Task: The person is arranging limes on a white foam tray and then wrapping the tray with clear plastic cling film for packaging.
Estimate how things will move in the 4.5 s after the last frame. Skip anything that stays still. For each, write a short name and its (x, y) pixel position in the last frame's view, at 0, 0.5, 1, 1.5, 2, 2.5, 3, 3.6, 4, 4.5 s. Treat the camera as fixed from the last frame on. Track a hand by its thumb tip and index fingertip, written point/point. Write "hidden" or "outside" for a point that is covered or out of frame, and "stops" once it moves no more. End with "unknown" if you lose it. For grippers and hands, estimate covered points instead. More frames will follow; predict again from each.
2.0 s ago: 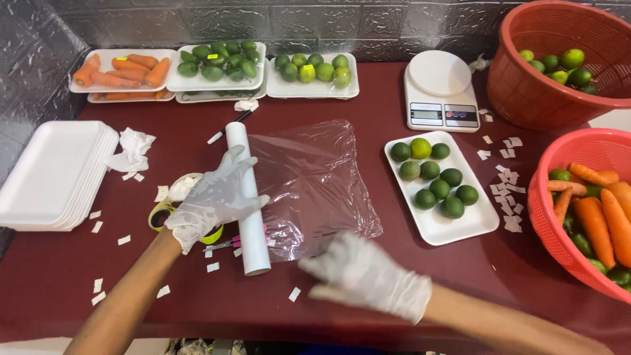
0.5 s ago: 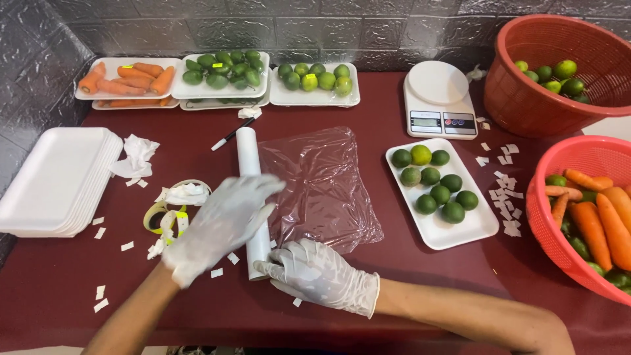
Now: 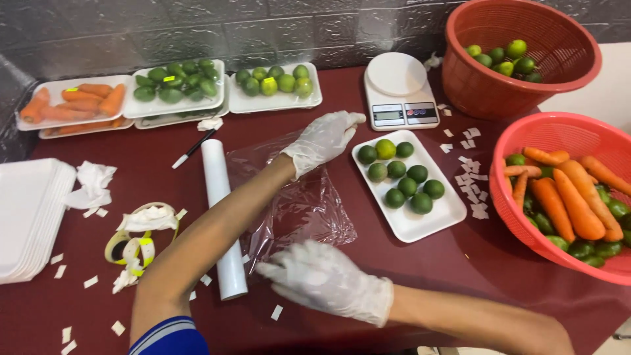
white foam tray of limes: (408, 184) (408, 184) (402, 186) (379, 179) (327, 183) (277, 195) stops
left hand: (353, 128)/(364, 118) (357, 143)/(362, 147) (351, 140)/(355, 147) (333, 133)/(337, 130) (288, 136)/(291, 133) (241, 150)/(244, 148) (244, 152)/(244, 149) (245, 154)/(245, 150) (242, 157)/(244, 153) (221, 161)/(186, 135)
right hand: (274, 285)/(263, 268) (459, 231)/(432, 219) (427, 233)/(436, 226) (402, 234)/(403, 218) (349, 238)/(350, 227) (291, 245)/(297, 242) (292, 244)/(297, 244) (311, 244)/(312, 233) (314, 242)/(321, 235) (289, 238)/(263, 176)

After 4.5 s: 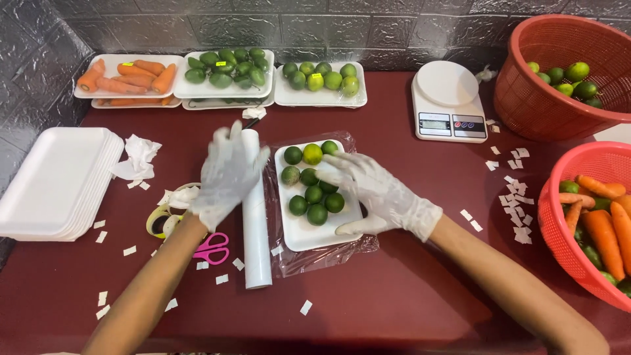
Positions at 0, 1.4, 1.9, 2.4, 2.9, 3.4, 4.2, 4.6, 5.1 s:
roll of clear cling film: (254, 207) (248, 188) (318, 181) (329, 185) (331, 183) (368, 175) (398, 179) (401, 180) (395, 181)
left hand: (268, 152)/(237, 122) (255, 159)/(228, 132) (335, 163)/(296, 129) (317, 175)/(316, 161) (314, 184)/(313, 159) (316, 187)/(314, 153) (318, 189)/(315, 155) (317, 189)/(315, 155) (307, 168)/(303, 137)
right hand: (332, 238)/(314, 172) (303, 204)/(288, 159) (322, 141)/(313, 130) (319, 168)/(334, 150) (324, 165)/(333, 153) (342, 156)/(360, 137) (381, 141)/(389, 110) (386, 146)/(383, 119) (382, 151)/(373, 123)

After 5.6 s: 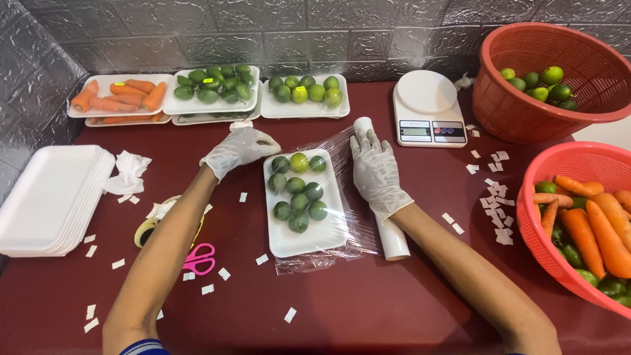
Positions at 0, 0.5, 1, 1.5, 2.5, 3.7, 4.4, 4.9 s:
left hand: (279, 152)/(278, 148) (270, 149)/(273, 143) (270, 154)/(276, 153) (269, 151)/(274, 139) (292, 109)/(315, 129) (324, 186)/(331, 177) (337, 221)/(340, 208) (340, 242)/(339, 235)
right hand: (363, 161)/(353, 138) (350, 161)/(336, 140) (344, 169)/(331, 154) stops

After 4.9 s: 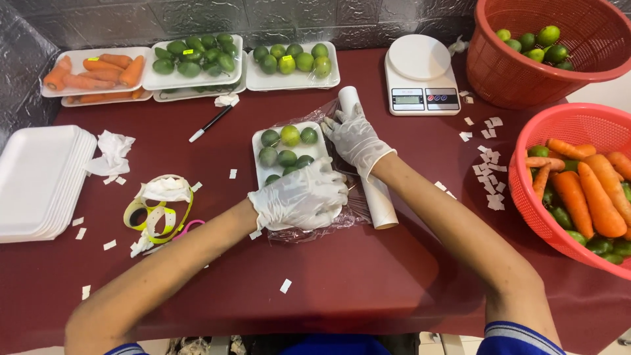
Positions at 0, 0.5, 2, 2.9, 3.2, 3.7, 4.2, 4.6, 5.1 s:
left hand: (334, 213)/(333, 206) (338, 240)/(356, 210) (257, 234)/(273, 224) (272, 239)/(271, 237) (282, 249)/(277, 232) (281, 238)/(285, 229) (300, 233)/(304, 226) (306, 227)/(310, 223) (290, 124)/(298, 116)
right hand: (337, 136)/(322, 126) (339, 137)/(322, 127) (353, 238)/(336, 222) (299, 237)/(293, 222) (306, 239)/(298, 226) (338, 229)/(331, 217) (342, 230)/(334, 217) (345, 227)/(342, 213) (344, 170)/(345, 157)

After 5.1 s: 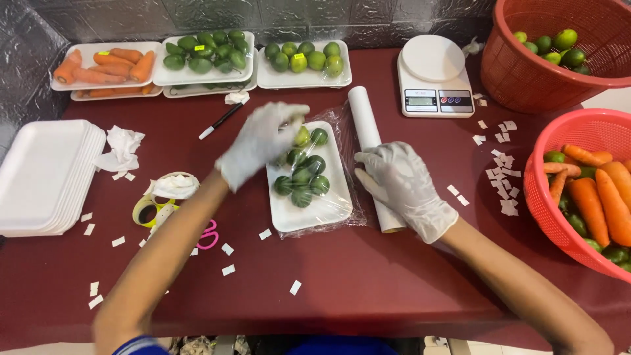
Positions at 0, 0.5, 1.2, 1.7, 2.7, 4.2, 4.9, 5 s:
roll of clear cling film: (375, 158) (375, 158) (375, 158) (375, 158) (375, 158) (375, 158) (356, 158) (359, 157)
left hand: (302, 124)/(310, 116) (327, 114)/(328, 112) (314, 118)/(312, 115) (300, 120)/(297, 122) (274, 124)/(274, 121) (289, 125)/(294, 123) (276, 133)/(281, 130) (297, 109)/(301, 110)
right hand: (355, 171)/(356, 159) (341, 124)/(337, 111) (322, 119)/(322, 105) (314, 121)/(311, 113) (321, 118)/(313, 113) (327, 125)/(319, 114) (328, 109)/(328, 87) (329, 131)/(350, 100)

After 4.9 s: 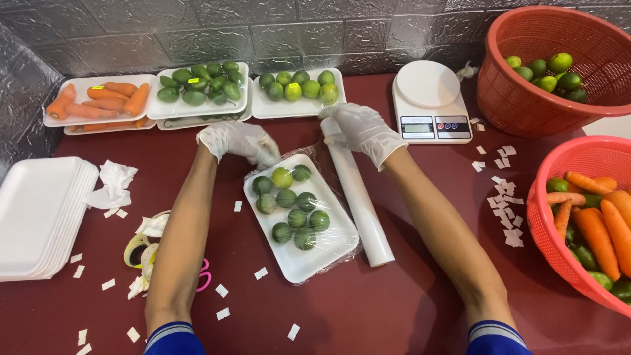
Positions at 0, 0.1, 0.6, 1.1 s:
roll of clear cling film: (355, 190) (358, 189) (355, 178) (324, 174)
white foam tray of limes: (300, 217) (301, 217) (298, 217) (301, 238)
left hand: (273, 168)/(278, 164) (294, 145)/(298, 144) (299, 158)/(297, 154) (269, 193)/(267, 184)
right hand: (325, 141)/(324, 118) (327, 163)/(347, 130) (328, 165)/(337, 126) (296, 173)/(285, 151)

